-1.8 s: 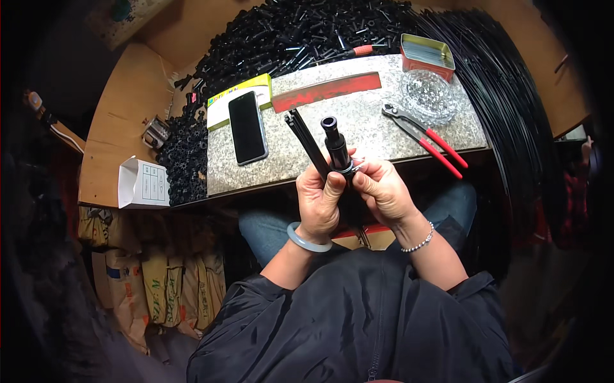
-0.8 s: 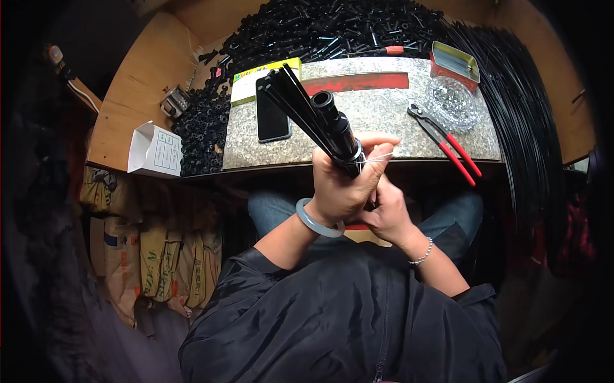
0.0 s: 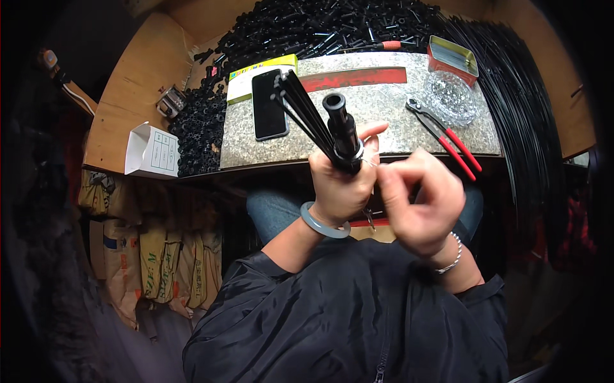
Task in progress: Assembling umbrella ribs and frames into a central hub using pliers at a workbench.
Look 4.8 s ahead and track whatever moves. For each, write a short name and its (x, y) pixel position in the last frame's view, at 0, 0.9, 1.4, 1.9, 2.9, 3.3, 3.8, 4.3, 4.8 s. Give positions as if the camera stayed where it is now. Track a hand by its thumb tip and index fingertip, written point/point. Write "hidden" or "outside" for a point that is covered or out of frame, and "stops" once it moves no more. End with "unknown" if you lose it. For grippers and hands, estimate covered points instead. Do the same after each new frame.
black umbrella frame with ribs and hub: (347, 153) (333, 125) (336, 130) (335, 138) (349, 147) (332, 133) (363, 153) (360, 152) (326, 128)
red-handled pliers: (441, 133) (421, 163) (410, 167) (403, 202) (418, 183) (443, 158) (425, 113) (438, 111) (420, 149)
left hand: (375, 142)/(381, 124) (359, 123)/(361, 110) (366, 134)/(368, 117) (372, 142)/(375, 123) (372, 158)/(384, 142) (365, 135)/(373, 123) (386, 162)/(395, 139) (383, 155)/(388, 138) (347, 125)/(355, 111)
right hand: (379, 171)/(385, 178) (442, 190)/(441, 167) (433, 200)/(451, 196) (431, 260)/(418, 233) (434, 208)/(448, 215) (433, 198)/(438, 189) (373, 169)/(377, 152) (376, 164)/(388, 135) (448, 179)/(444, 156)

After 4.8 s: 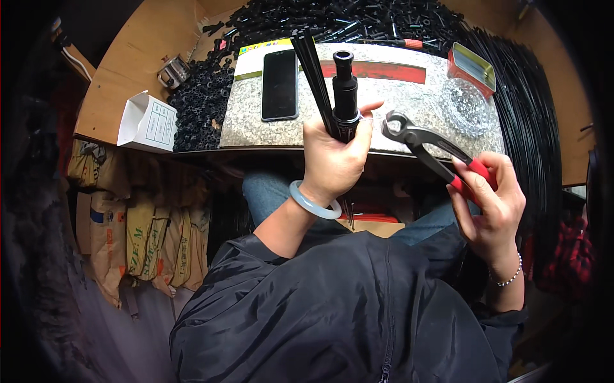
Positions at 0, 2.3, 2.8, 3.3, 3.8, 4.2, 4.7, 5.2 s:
black umbrella frame with ribs and hub: (345, 118) (366, 142) (365, 140) (372, 142) (350, 141) (354, 143) (397, 158) (384, 150)
red-handled pliers: (439, 155) (418, 208) (420, 189) (423, 189) (469, 99) (460, 100) (522, 142) (483, 221)
thin silver wire: hidden hidden hidden hidden hidden hidden (454, 144) (415, 140)
left hand: (368, 118)/(379, 105) (390, 153)/(413, 136) (386, 154)/(410, 135) (394, 156)/(411, 136) (385, 141)/(402, 124) (385, 142)/(402, 126) (425, 153)/(438, 142) (416, 146)/(427, 127)
right hand: (462, 189)/(463, 166) (424, 268)/(420, 246) (434, 228)/(424, 179) (427, 219)/(429, 224) (474, 117)/(483, 118) (475, 116)/(477, 117) (462, 136)/(457, 133) (416, 163)/(422, 158)

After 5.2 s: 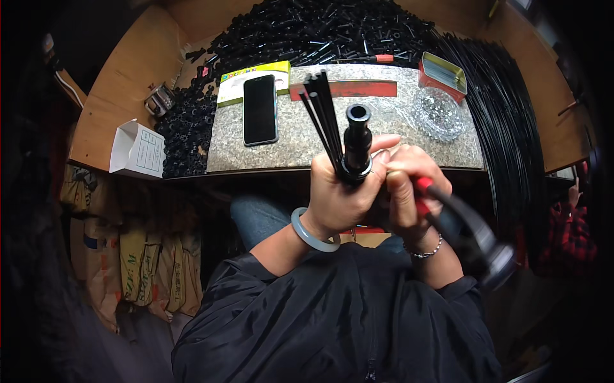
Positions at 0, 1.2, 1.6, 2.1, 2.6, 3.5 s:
black umbrella frame with ribs and hub: (354, 166) (347, 166) (323, 151) (339, 146) (335, 141) (259, 132)
red-handled pliers: (453, 218) (404, 252) (413, 125) (404, 183) (400, 185) (388, 146)
thin silver wire: (381, 153) (361, 166) hidden hidden hidden hidden
left hand: (384, 158)/(392, 140) (381, 168)/(384, 144) (355, 142)/(363, 126) (364, 153)/(374, 146) (365, 143)/(377, 125) (295, 119)/(302, 100)
right hand: (383, 174)/(389, 169) (358, 178)/(372, 169) (403, 175)/(393, 140) (427, 222)/(412, 191) (413, 213)/(415, 217) (388, 196)/(387, 178)

